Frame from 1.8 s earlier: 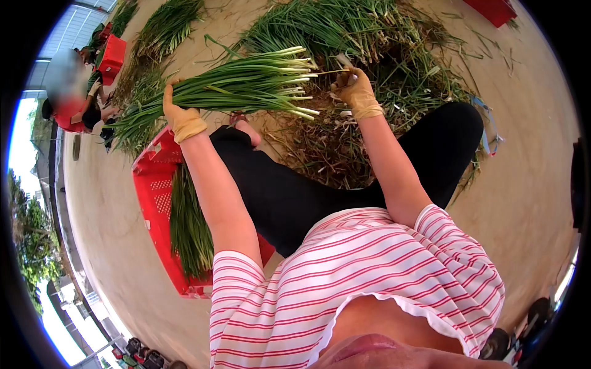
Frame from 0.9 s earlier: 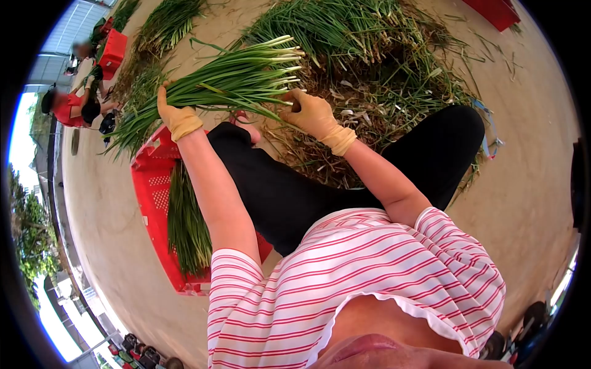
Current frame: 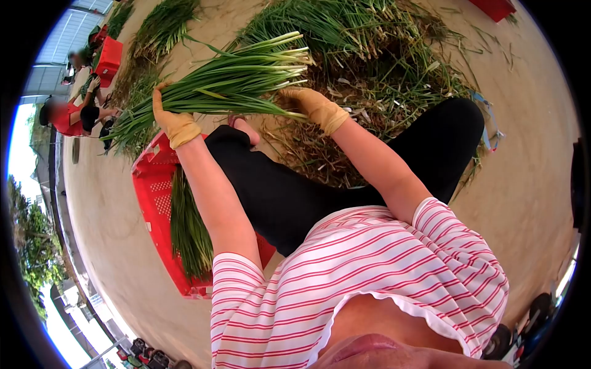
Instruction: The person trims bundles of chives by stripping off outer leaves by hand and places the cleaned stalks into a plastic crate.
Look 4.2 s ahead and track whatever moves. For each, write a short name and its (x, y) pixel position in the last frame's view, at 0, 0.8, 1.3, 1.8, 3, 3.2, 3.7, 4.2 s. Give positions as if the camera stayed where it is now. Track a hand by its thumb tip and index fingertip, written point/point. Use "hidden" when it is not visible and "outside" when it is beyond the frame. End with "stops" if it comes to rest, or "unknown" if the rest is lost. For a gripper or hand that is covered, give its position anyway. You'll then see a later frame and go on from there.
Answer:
bunch of green chives: (217, 88) (227, 85) (263, 62) (240, 63) (222, 77) (220, 79) (230, 72) (224, 75)
left hand: (156, 92)/(161, 87) (188, 65)/(195, 63) (241, 36)/(245, 27) (207, 43)/(211, 41) (178, 65)/(183, 64) (176, 68)/(180, 66) (192, 62)/(194, 57) (190, 68)/(189, 60)
right hand: (282, 89)/(273, 92) (311, 60)/(312, 47) (293, 85)/(288, 77) (316, 81)/(301, 61) (368, 61)/(367, 58) (385, 36)/(385, 28) (289, 76)/(290, 71) (304, 65)/(304, 61)

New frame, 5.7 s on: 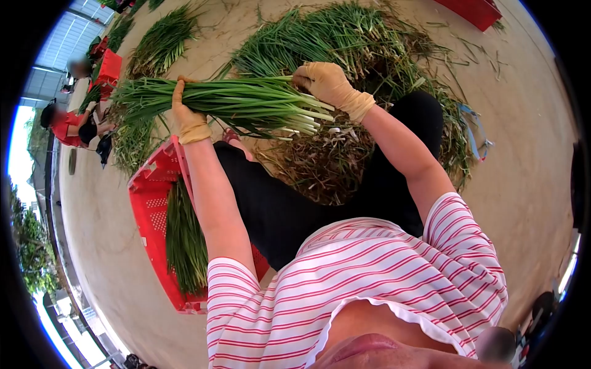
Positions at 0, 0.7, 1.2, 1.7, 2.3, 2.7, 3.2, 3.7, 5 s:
bunch of green chives: (222, 99) (219, 100) (227, 95) (218, 97) (217, 98) (209, 101) (208, 101) (209, 102) (291, 100)
left hand: (181, 83)/(182, 78) (182, 87)/(186, 85) (194, 79)/(200, 78) (186, 84)/(192, 81) (185, 88)/(187, 83) (171, 101)/(171, 91) (167, 103)/(168, 94) (168, 100)/(172, 93) (294, 64)/(299, 67)
right hand: (294, 82)/(296, 77) (321, 46)/(320, 45) (269, 106)/(271, 106) (344, 58)/(347, 58) (296, 118)/(297, 114) (323, 99)/(329, 94) (330, 96)/(325, 106) (319, 98)/(324, 99) (312, 116)/(296, 111)

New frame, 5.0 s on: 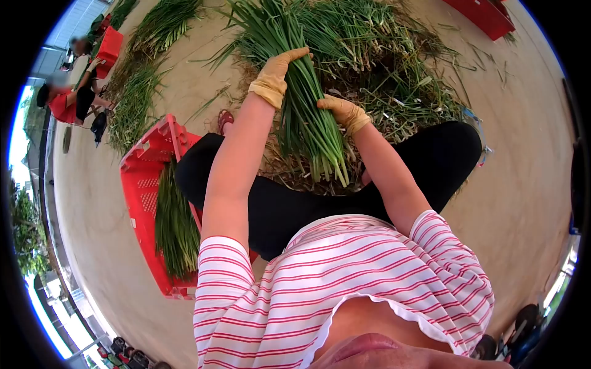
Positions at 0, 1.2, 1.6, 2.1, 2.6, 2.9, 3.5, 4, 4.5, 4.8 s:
bunch of green chives: (295, 85) (311, 99) (300, 103) (300, 95) (298, 99) (312, 99) (307, 99) (315, 101) (301, 101) (300, 104)
left hand: (302, 48)/(307, 51) (325, 146)/(328, 147) (316, 146)/(323, 138) (312, 145)/(322, 137) (323, 154)/(317, 142) (325, 154)/(318, 138) (321, 159)/(323, 151) (329, 155)/(322, 143) (308, 143)/(315, 148) (310, 142)/(317, 147)
right hand: (315, 103)/(299, 97) (332, 103)/(317, 108) (335, 91)/(337, 86) (397, 76)/(399, 77) (313, 137)/(320, 135) (305, 149)/(304, 140) (310, 121)/(310, 123) (310, 140)/(309, 138) (320, 131)/(328, 126) (327, 107)/(330, 110)

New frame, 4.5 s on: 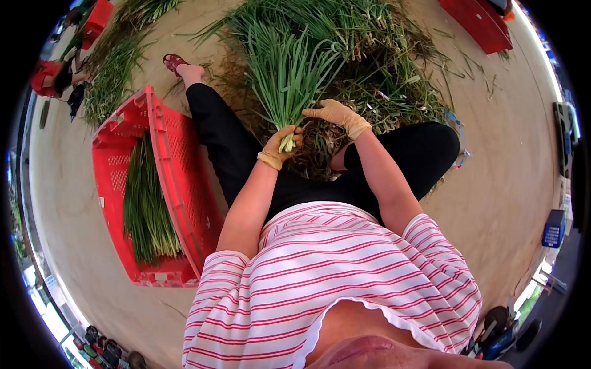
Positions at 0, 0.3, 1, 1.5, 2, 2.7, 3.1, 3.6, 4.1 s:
bunch of green chives: (288, 81) (287, 84) (290, 87) (291, 84) (293, 87) (298, 93) (300, 89) (294, 81) (288, 68)
left hand: (290, 125)/(297, 130) (292, 124)/(299, 130) (297, 128)/(303, 130) (296, 126)/(303, 129) (295, 123)/(302, 127) (310, 138)/(309, 133) (298, 122)/(306, 124) (302, 135)/(307, 130) (286, 157)/(291, 148)
right hand: (304, 113)/(312, 110) (315, 90)/(317, 94) (312, 106)/(311, 101) (319, 111)/(320, 109) (321, 134)/(322, 131) (292, 129)/(291, 131) (304, 113)/(298, 123) (301, 130)/(309, 123) (358, 40)/(355, 37)

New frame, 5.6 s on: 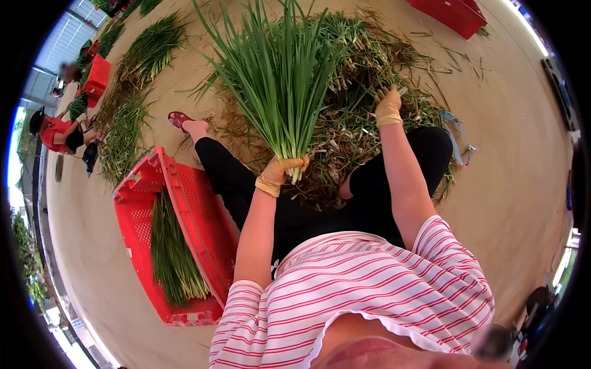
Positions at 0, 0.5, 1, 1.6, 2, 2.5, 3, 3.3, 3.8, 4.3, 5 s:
bunch of green chives: (279, 88) (298, 125) (290, 127) (286, 134) (286, 135) (291, 137) (286, 139) (287, 136) (285, 135) (284, 136) (282, 139)
left hand: (302, 161)/(305, 154) (308, 161)/(312, 164) (310, 170)/(314, 170) (296, 158)/(310, 156) (293, 160)/(302, 157) (281, 160)/(304, 158) (294, 159)/(301, 162) (294, 159)/(306, 159) (293, 158)/(302, 158) stops
right hand: (394, 84)/(387, 86) (304, 153)/(303, 153) (310, 151)/(327, 154) (300, 156)/(301, 157) (305, 151)/(310, 154) (311, 151)/(317, 157) (315, 144)/(314, 146) (313, 150)/(309, 152) (311, 146)/(312, 153) (312, 145)/(313, 147) (314, 156)/(316, 156)

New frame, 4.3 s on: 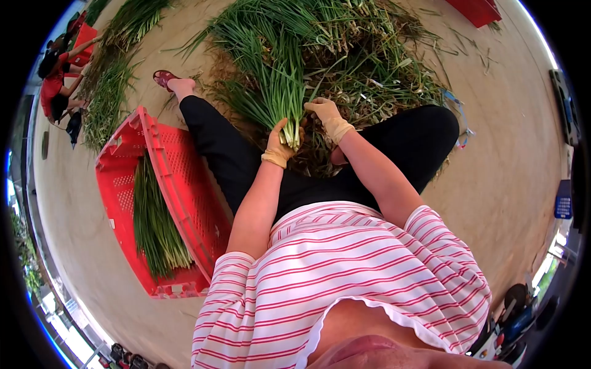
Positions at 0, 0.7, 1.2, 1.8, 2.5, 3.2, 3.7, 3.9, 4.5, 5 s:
bunch of green chives: (277, 94) (275, 97) (277, 99) (273, 97) (276, 95) (279, 92) (271, 93) (277, 91) (296, 89) (288, 94)
left hand: (284, 119)/(297, 117) (286, 117)/(294, 114) (293, 120)/(299, 117) (285, 118)/(289, 115) (283, 132)/(293, 131) (294, 144)/(297, 138) (287, 138)/(291, 135) (289, 141)/(293, 133) (301, 149)/(302, 145) (299, 144)/(301, 141)
right hand: (306, 105)/(308, 108) (308, 117)/(310, 118) (304, 101)/(305, 107) (313, 116)/(320, 97) (318, 83)/(316, 85) (310, 81)/(309, 87) (295, 121)/(292, 119) (335, 79)/(329, 81) (286, 84)/(291, 83) (353, 65)/(350, 60)

